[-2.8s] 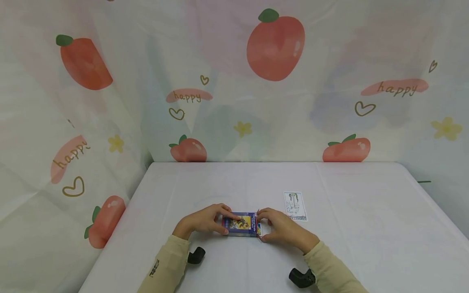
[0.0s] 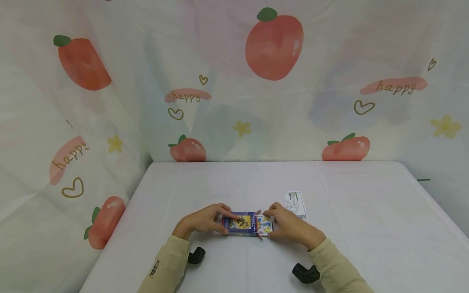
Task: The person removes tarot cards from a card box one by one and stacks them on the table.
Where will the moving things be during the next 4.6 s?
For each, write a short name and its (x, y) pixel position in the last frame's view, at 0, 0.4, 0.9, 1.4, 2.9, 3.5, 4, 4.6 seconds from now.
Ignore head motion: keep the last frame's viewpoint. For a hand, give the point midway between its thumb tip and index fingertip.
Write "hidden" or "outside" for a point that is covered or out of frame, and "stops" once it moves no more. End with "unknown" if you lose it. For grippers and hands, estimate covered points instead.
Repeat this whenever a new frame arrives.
tarot card with colorful red and yellow wheel design: (265, 225) (266, 223) (266, 223) (268, 221) (275, 208) (280, 198) (286, 196) (292, 190)
right hand: (273, 224) (276, 223) (278, 223) (281, 220) (292, 194) (300, 186) (303, 186) (305, 181)

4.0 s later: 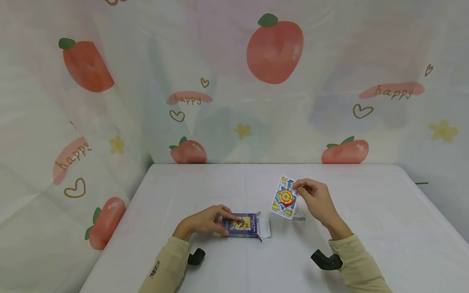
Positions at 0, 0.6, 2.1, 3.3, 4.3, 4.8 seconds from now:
tarot card with colorful red and yellow wheel design: (286, 198) (291, 192) (298, 197) (295, 203) stops
right hand: (303, 188) (304, 183) (309, 187) (306, 194) (307, 197) (306, 199)

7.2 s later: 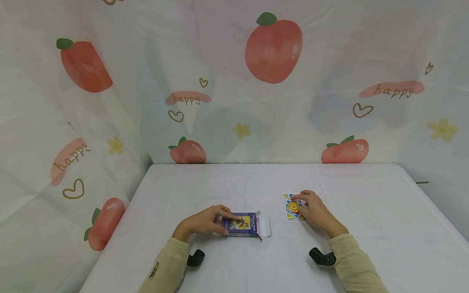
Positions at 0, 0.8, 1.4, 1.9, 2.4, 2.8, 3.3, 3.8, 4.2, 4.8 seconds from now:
right hand: (303, 203) (301, 198) (297, 196) (289, 198) (281, 204) (271, 215) (267, 222) (266, 224) (266, 225) (268, 228)

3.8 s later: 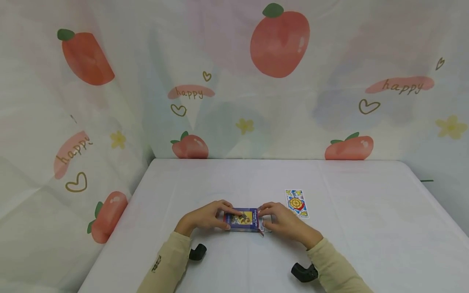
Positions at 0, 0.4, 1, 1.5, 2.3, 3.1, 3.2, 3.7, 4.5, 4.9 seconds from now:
right hand: (268, 220) (268, 221) (271, 224) (271, 225) (272, 225) (277, 218) (277, 217) (278, 217) (281, 219) (283, 216)

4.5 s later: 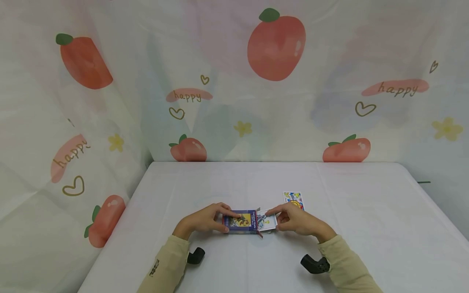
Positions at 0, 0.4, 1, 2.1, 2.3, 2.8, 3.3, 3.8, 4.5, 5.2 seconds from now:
white tarot card with gray-blue figure and yellow accents: (267, 221) (269, 219) (277, 210) (290, 203) (292, 202) (294, 199) (294, 199) (297, 199) stops
right hand: (279, 221) (281, 218) (290, 201) (299, 189) (300, 188) (304, 186) (305, 185) (308, 186) (310, 189) (308, 193)

